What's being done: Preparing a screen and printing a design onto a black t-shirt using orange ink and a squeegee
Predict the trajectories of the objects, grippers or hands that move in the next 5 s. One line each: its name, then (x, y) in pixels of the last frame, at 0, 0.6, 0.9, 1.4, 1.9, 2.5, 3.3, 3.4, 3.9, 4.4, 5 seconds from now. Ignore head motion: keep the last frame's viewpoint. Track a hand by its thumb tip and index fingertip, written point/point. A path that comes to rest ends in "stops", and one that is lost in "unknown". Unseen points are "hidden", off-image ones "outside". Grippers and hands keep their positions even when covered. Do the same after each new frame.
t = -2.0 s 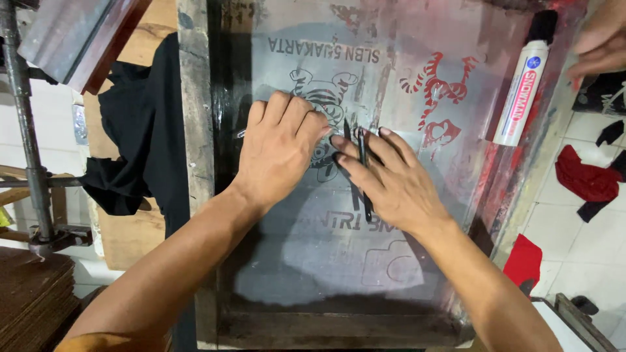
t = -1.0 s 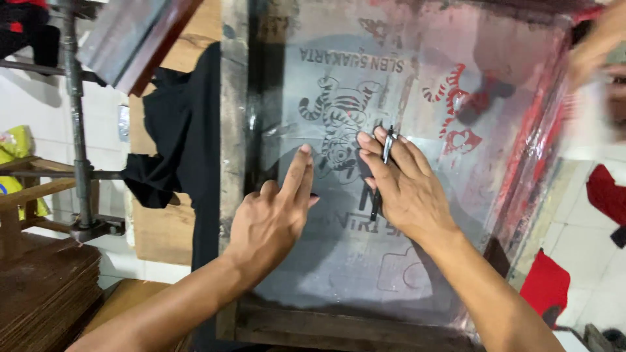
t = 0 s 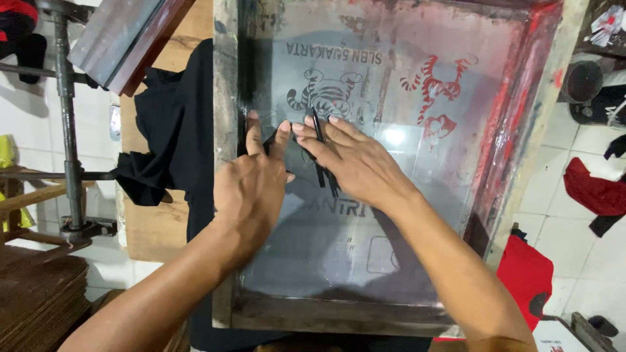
wooden screen printing frame: (381, 152) (381, 152) (381, 152) (381, 152) (381, 152) (381, 152) (370, 169) (367, 165) (366, 166) (378, 164) (365, 179)
black pen: (325, 154) (381, 203) (422, 340) outside outside (155, 288) (172, 224) stops
left hand: (287, 176)/(284, 128) (290, 186)/(275, 134) (250, 337)/(247, 297) outside outside (132, 335)/(133, 324) (303, 277)/(297, 241) (319, 239)/(307, 199) (331, 180)/(314, 135) (330, 182)/(292, 128) (293, 239)/(270, 199)
right hand: (315, 157)/(304, 140) (370, 206)/(359, 165) (405, 351)/(406, 342) outside outside outside (470, 344)/(467, 340) (458, 333)/(457, 322) (449, 321)/(453, 316) (451, 321)/(453, 316) (454, 337)/(456, 327)

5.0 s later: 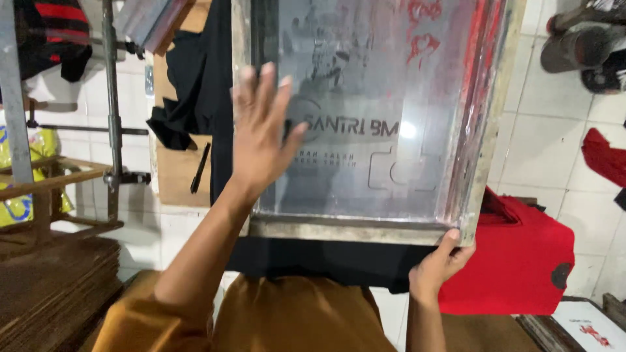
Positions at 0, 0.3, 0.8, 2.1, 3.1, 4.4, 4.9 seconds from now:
wooden screen printing frame: (370, 108) (370, 115) (369, 135) (358, 154) (373, 105) (352, 83) (360, 84)
left hand: (305, 123)/(285, 78) (261, 211)/(227, 179) (259, 216)/(233, 184) (212, 309)/(217, 305) (254, 202)/(224, 166) (252, 188)/(220, 162) (260, 189)/(229, 160)
right hand: (456, 234)/(459, 230) (463, 229)/(478, 235) (467, 238)/(468, 233) (427, 322)/(425, 324) (487, 235)/(499, 222) (464, 228)/(480, 211) (472, 234)/(498, 216)

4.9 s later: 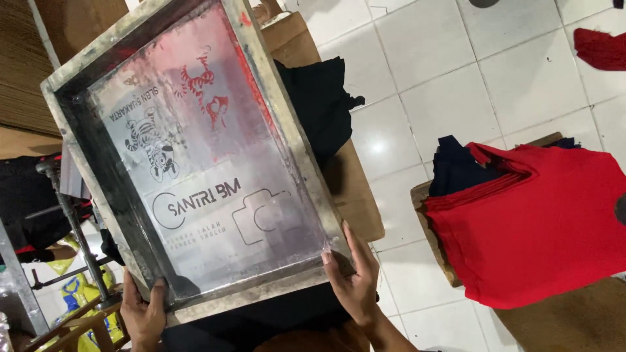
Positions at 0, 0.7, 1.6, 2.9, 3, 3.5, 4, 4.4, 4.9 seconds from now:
wooden screen printing frame: (201, 156) (235, 148) (259, 155) (296, 136) (293, 139) (294, 147) (307, 152) stops
left hand: (157, 281)/(126, 268) (153, 287)/(123, 269) (155, 283)/(120, 267) (151, 294)/(116, 270) (146, 294)/(112, 270) (143, 291)/(109, 271) outside/(184, 351) outside outside
right hand: (328, 253)/(347, 224) (252, 173)/(243, 149) (255, 171)/(249, 144) (325, 234)/(337, 203) (326, 234)/(337, 204) (315, 235)/(328, 205) (351, 323)/(367, 335) (371, 329)/(372, 330) (372, 342)/(376, 343)

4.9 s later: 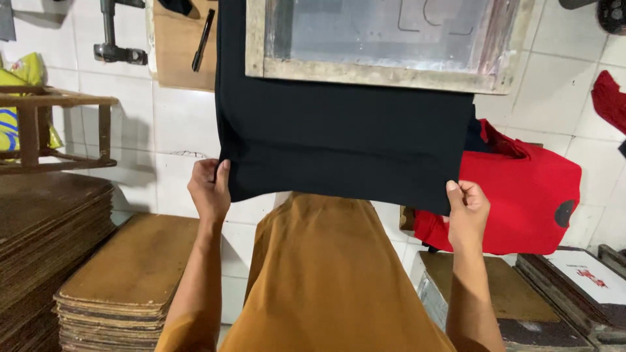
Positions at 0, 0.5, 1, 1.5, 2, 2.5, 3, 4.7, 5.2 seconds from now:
wooden screen printing frame: (383, 37) (383, 37) (383, 37) outside outside outside outside hidden hidden
black t-shirt: (342, 142) (338, 141) (339, 144) (355, 117) stops
left hand: (224, 161)/(217, 164) (224, 169)/(223, 175) (229, 172)/(225, 178) (264, 32)/outside (269, 20)/outside (269, 11)/outside (273, 25)/outside unknown
right hand: (452, 183)/(452, 186) (451, 184)/(453, 186) (446, 184)/(449, 184) (503, 81)/(518, 80) (492, 86)/(512, 80) (498, 85)/(508, 82) (496, 88)/(504, 88) (434, 110)/(428, 115) (406, 63)/(403, 82)

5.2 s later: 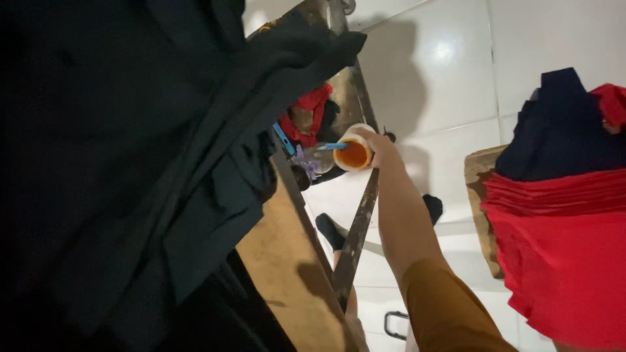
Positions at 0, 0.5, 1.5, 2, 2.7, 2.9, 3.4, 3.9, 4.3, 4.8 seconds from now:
white jar of orange ink: (354, 150) outside outside outside hidden hidden hidden hidden hidden outside
blue plastic spatula: (333, 147) outside hidden hidden hidden hidden outside hidden hidden hidden
right hand: (349, 134)/(371, 142) (533, 346)/(552, 255) outside outside unknown

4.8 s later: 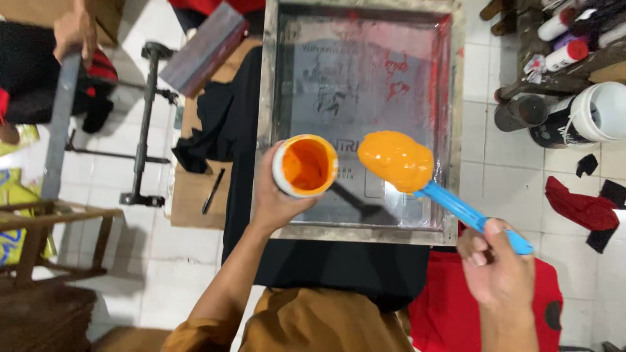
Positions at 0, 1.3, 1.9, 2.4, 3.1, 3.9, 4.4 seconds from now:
white jar of orange ink: (304, 166) (244, 197) (270, 191) (273, 202) (283, 194) (357, 223) outside
blue plastic spatula: (450, 200) (374, 169) (421, 188) (350, 167) (433, 185) (402, 243) outside
left hand: (319, 195)/(280, 144) (255, 196)/(216, 172) (283, 226)/(242, 167) (301, 223)/(248, 172) (300, 222)/(260, 166) (354, 253)/(337, 192) outside
right hand: (485, 224)/(484, 243) (404, 167)/(405, 174) (443, 197)/(442, 197) (365, 167)/(369, 170) (443, 186)/(449, 196) (404, 253)/(400, 241) (349, 143)/(365, 167)

